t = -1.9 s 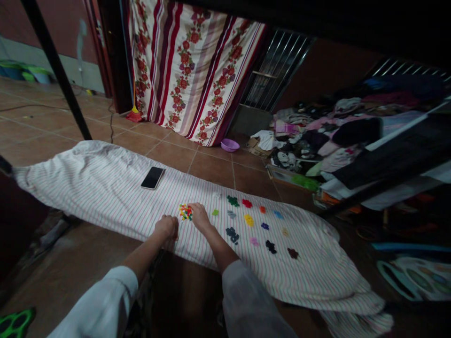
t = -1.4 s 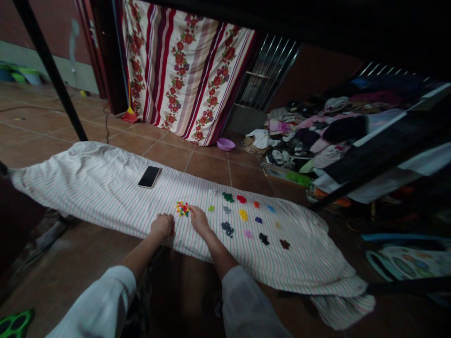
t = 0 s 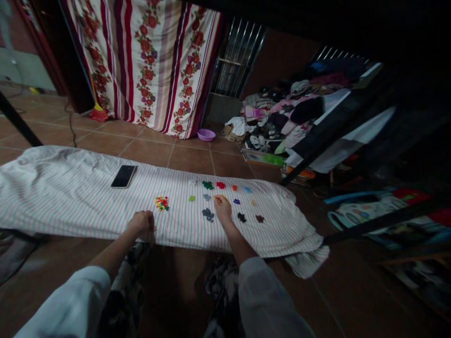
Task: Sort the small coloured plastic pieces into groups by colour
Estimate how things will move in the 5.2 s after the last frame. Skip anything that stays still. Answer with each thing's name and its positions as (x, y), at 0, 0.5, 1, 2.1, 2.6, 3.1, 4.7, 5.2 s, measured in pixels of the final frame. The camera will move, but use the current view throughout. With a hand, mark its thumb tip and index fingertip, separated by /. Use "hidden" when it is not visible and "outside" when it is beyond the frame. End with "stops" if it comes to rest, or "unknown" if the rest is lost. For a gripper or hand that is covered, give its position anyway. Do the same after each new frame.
small yellow plastic piece: (216, 198) (226, 200) hidden hidden hidden hidden hidden hidden
small dark green plastic piece: hidden hidden hidden (167, 208) (167, 207) (172, 206) hidden (212, 185)
right hand: (216, 200)/(214, 198) (229, 201)/(225, 199) (227, 202)/(223, 199) (171, 210)/(167, 206) (173, 209)/(170, 208) (175, 209)/(172, 207) unknown

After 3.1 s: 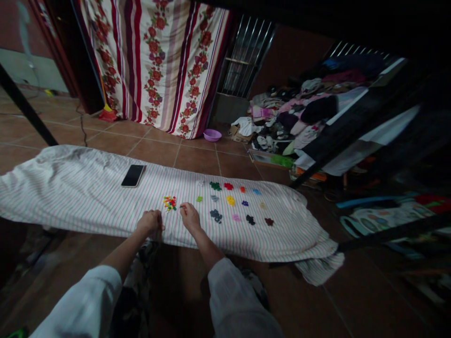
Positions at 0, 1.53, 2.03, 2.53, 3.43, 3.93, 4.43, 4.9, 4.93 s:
small dark green plastic piece: (180, 207) hidden (220, 186) hidden hidden hidden hidden hidden hidden
small lime green plastic piece: hidden hidden hidden hidden hidden (170, 202) (192, 203) (198, 204) (198, 204)

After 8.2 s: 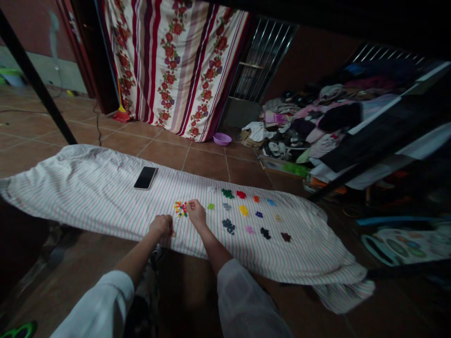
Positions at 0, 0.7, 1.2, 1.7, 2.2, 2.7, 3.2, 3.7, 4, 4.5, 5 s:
small lime green plastic piece: (189, 204) (211, 211) (207, 212) hidden hidden hidden hidden hidden hidden hidden hidden
small lime green plastic piece: hidden hidden hidden hidden hidden hidden (177, 201) (209, 208) stops
right hand: (189, 206)/(187, 205) (212, 212)/(209, 209) (210, 217)/(204, 214) (209, 216)/(205, 210) (188, 207)/(184, 205) (178, 202)/(175, 201) (177, 202)/(175, 200) (209, 209)/(207, 207) (212, 213)/(209, 209) (212, 219)/(207, 216) (211, 216)/(207, 211)

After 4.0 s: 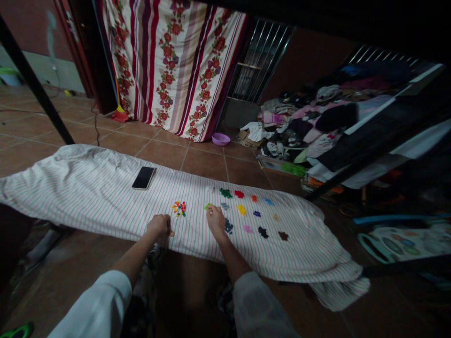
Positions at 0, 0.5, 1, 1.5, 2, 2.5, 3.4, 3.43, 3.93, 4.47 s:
small yellow plastic piece: hidden hidden hidden hidden hidden hidden (177, 202) (178, 202) (181, 203) (198, 217)
right hand: (210, 212)/(207, 209) (210, 218)/(205, 215) (209, 216)/(205, 210) (207, 217)/(202, 213) (188, 211)/(181, 207) (181, 202)/(177, 203) (179, 202)/(177, 203) (179, 202)/(177, 203) (182, 204)/(180, 203) (198, 219)/(195, 215)

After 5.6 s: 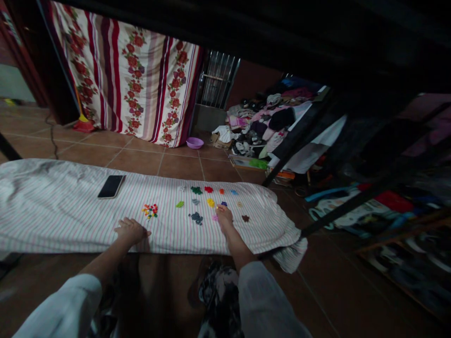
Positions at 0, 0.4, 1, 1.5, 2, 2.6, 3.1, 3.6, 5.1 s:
small yellow plastic piece: hidden hidden hidden hidden hidden (152, 212) (155, 209) (178, 204) (208, 202)
right hand: (216, 210)/(216, 206) (215, 207)/(215, 204) (214, 206)/(214, 202) (210, 202)/(208, 199) (161, 214)/(156, 213) (155, 215)/(150, 214) (157, 213)/(153, 211) (181, 207)/(178, 204) (210, 203)/(206, 202)

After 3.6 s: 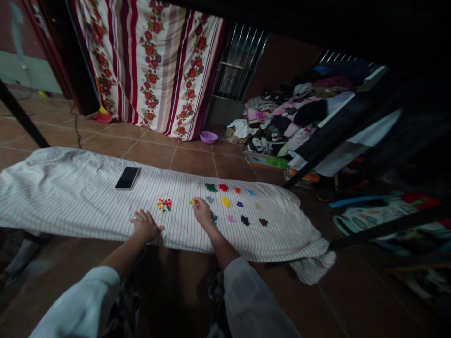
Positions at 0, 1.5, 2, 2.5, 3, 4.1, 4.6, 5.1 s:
small yellow plastic piece: (192, 201) (223, 201) hidden hidden hidden hidden hidden hidden
small dark green plastic piece: hidden hidden hidden hidden (168, 209) (204, 193) (208, 190) (212, 188)
right hand: (195, 204)/(192, 201) (225, 202)/(221, 201) (207, 203)/(202, 201) (176, 210)/(172, 208) (170, 211)/(170, 209) (205, 196)/(203, 193) unknown

